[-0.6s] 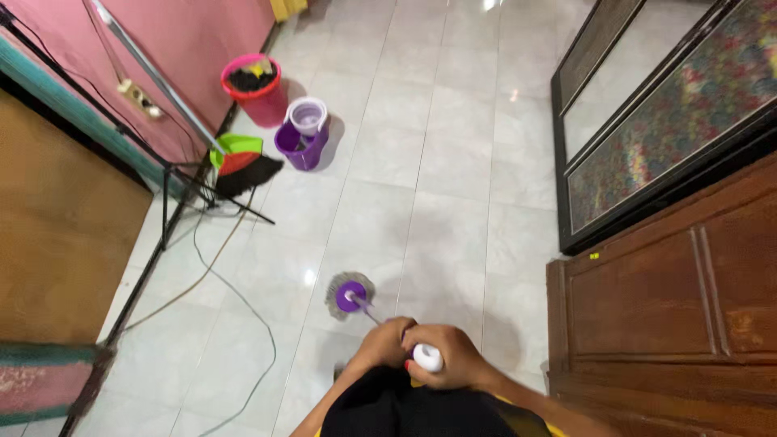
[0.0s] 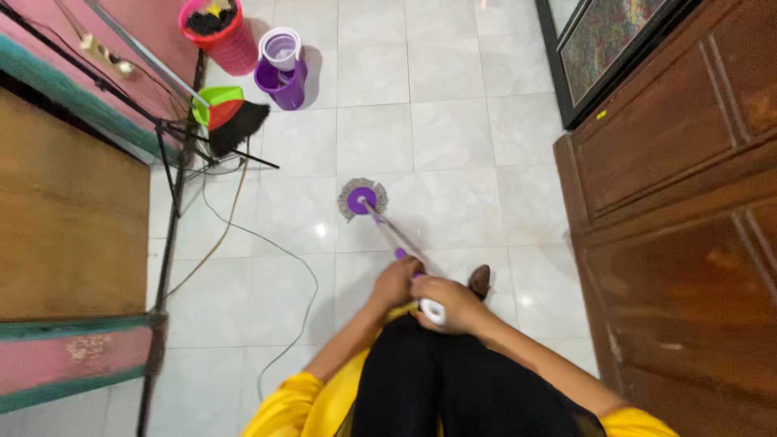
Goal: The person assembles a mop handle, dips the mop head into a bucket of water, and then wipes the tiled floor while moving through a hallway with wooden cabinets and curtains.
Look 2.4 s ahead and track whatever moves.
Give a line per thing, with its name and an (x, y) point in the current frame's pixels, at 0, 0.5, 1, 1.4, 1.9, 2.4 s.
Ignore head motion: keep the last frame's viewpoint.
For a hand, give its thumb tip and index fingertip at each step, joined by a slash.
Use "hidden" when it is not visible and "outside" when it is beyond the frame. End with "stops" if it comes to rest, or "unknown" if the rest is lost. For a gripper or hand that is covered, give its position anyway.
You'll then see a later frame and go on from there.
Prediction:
purple spin mop: (390, 235) (426, 266) (571, 288) (582, 202) (621, 206) (623, 247)
left hand: (421, 276)/(422, 257) (428, 311)/(431, 291) (599, 346)/(599, 330) (577, 254)/(584, 238) (652, 290)/(660, 276) (632, 326)/(637, 309)
right hand: (414, 295)/(414, 285) (421, 356)/(412, 347) (639, 397)/(638, 370) (587, 279)/(588, 259) (652, 302)/(652, 279) (649, 347)/(645, 328)

